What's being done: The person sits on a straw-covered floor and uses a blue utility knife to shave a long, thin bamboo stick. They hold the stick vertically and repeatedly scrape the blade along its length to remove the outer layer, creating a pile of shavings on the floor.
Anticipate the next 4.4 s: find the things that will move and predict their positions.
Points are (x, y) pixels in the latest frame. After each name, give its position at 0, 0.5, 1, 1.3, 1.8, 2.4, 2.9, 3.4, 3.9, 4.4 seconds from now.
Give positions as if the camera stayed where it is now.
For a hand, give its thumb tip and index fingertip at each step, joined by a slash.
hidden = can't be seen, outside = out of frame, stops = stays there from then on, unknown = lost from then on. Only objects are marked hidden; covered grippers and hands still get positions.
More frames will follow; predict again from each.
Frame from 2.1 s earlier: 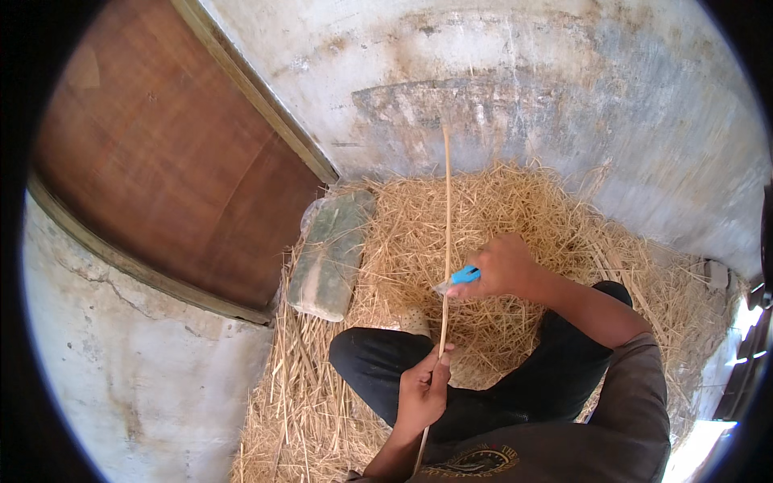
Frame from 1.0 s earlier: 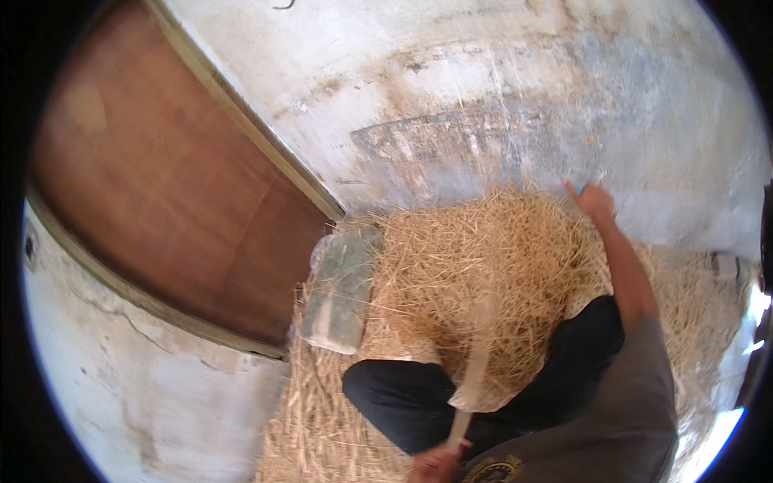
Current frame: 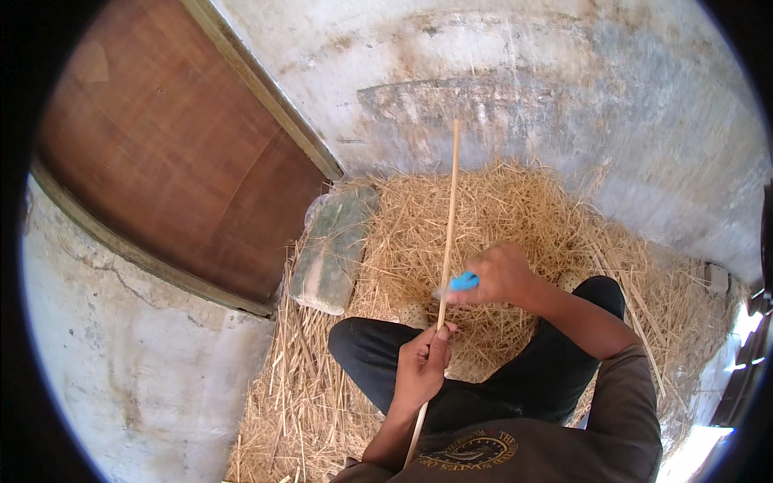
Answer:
thin bamboo stick: (446, 284) (441, 291) (429, 273) (450, 271) (444, 280) (465, 302) (529, 317) (462, 273) (460, 297) (439, 301)
blue utility knife: (463, 283) (465, 259) (448, 280) (467, 278) (464, 275) (499, 208) (495, 240) (488, 277) (487, 237) (461, 277)
left hand: (448, 335)/(459, 332) (439, 342)/(452, 337) (426, 331)/(443, 331) (443, 342)/(455, 337) (446, 347)/(451, 340) (452, 378)/(464, 372) (462, 425)/(469, 422) (453, 344)/(450, 319) (451, 362)/(450, 335) (440, 369)/(435, 343)
right hand: (451, 299)/(483, 276) (448, 275)/(484, 266) (438, 304)/(472, 268) (457, 296)/(489, 275) (451, 296)/(487, 275) (481, 215)/(517, 222) (557, 144)/(575, 168) (473, 295)/(507, 278) (463, 268)/(501, 261) (447, 295)/(481, 277)

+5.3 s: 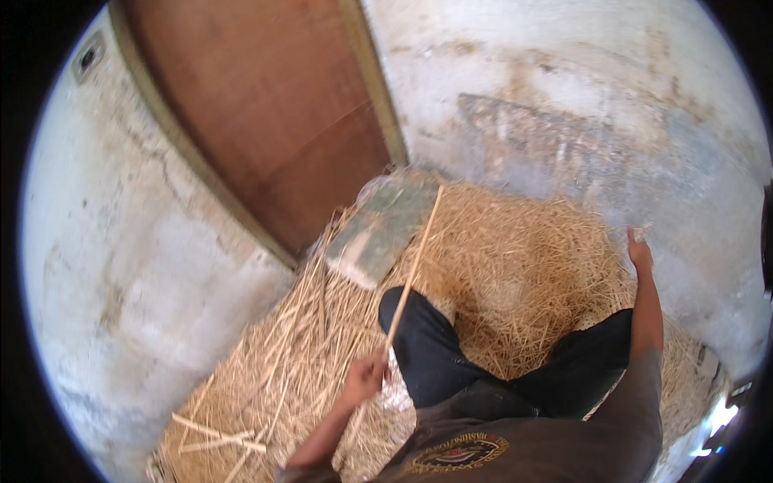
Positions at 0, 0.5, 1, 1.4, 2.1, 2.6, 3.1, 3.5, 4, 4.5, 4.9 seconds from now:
thin bamboo stick: (394, 326) (293, 256) hidden hidden hidden hidden hidden hidden hidden hidden hidden
blue utility knife: (636, 234) (651, 258) (616, 384) (573, 432) (651, 392) (638, 387) (673, 375) hidden (703, 243) (655, 348) (611, 404)
wide bamboo strip: hidden hidden hidden (648, 386) (648, 386) (642, 378) (667, 336) (704, 222) (577, 207) (463, 99) (441, 72)
left hand: (386, 357)/(390, 368) (285, 281)/(274, 279) (414, 278)/(408, 286) (405, 272)/(400, 283) (399, 274)/(393, 279) (398, 273)/(390, 278) (428, 263)/(417, 260) (572, 246)/(582, 226) (499, 211)/(476, 190) (498, 214)/(501, 219) (506, 183)/(509, 186)
right hand: (634, 226)/(642, 244) (655, 242)/(654, 271) (608, 387)/(611, 394) (550, 434)/(551, 443) (632, 401)/(640, 396) (621, 388)/(624, 391) (652, 416)/(656, 414) (690, 291)/(696, 287) (639, 226)/(644, 215) (647, 340)/(648, 344) (667, 347)/(669, 353)

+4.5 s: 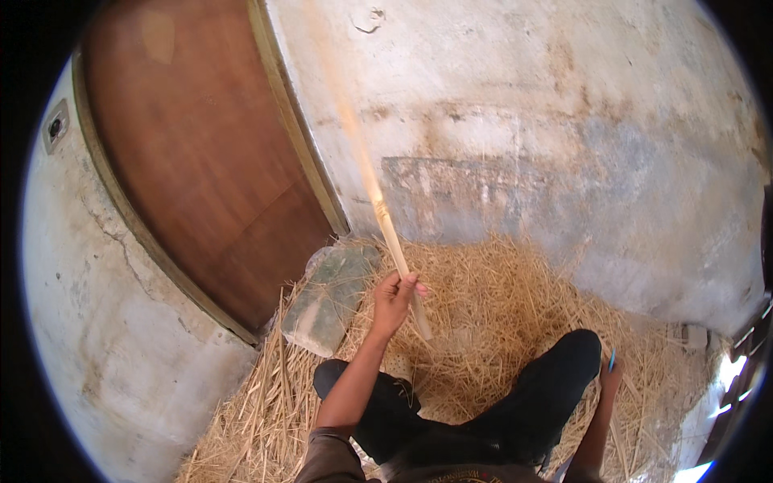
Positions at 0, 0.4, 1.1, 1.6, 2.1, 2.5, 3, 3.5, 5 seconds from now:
blue utility knife: (611, 361) (581, 423) outside outside outside outside outside hidden hidden
wide bamboo strip: (368, 175) (349, 152) (379, 269) (392, 271) (397, 258) (407, 261) (390, 251) (394, 254) (376, 276)
long steel machete: (559, 476) (559, 476) (559, 476) (559, 476) outside outside (574, 474) (634, 279) (438, 310)
left hand: (417, 274)/(423, 278) (422, 244)/(428, 246) (386, 227)/(396, 227) (388, 212)/(405, 225) (390, 207)/(403, 236) (396, 210)/(411, 232) (356, 194)/(378, 217) (351, 201)/(373, 221) (343, 218)/(372, 238)
right hand: (614, 350)/(618, 353) (643, 348)/(646, 353) (533, 471)/(541, 476) (537, 480)/(555, 482) outside outside outside (573, 348)/(578, 346) (424, 346)/(426, 347)

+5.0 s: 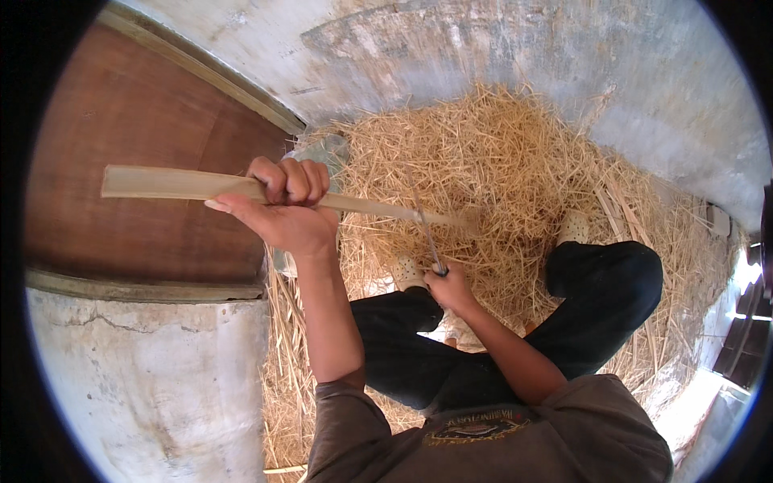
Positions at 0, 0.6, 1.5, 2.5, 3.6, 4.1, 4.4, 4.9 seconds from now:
wide bamboo strip: (329, 200) (342, 178) (329, 188) (302, 207) (317, 207) (327, 190) (331, 159) (367, 140)
long steel machete: (424, 226) (401, 200) (423, 229) (401, 247) (479, 225) (435, 225) (435, 228) (412, 180)
left hand: (200, 209)/(269, 199) (211, 182)/(284, 175) (209, 182)/(271, 196) (199, 196)/(249, 210) (202, 220)/(263, 211) (218, 173)/(285, 188) (243, 105)/(305, 144) (260, 76)/(317, 116)
right hand: (420, 274)/(423, 271) (415, 277)/(420, 282) (425, 281)/(429, 277) (397, 291)/(403, 290) (478, 280)/(484, 286) (445, 292)/(453, 296) (443, 283)/(448, 288) (422, 266)/(431, 277)

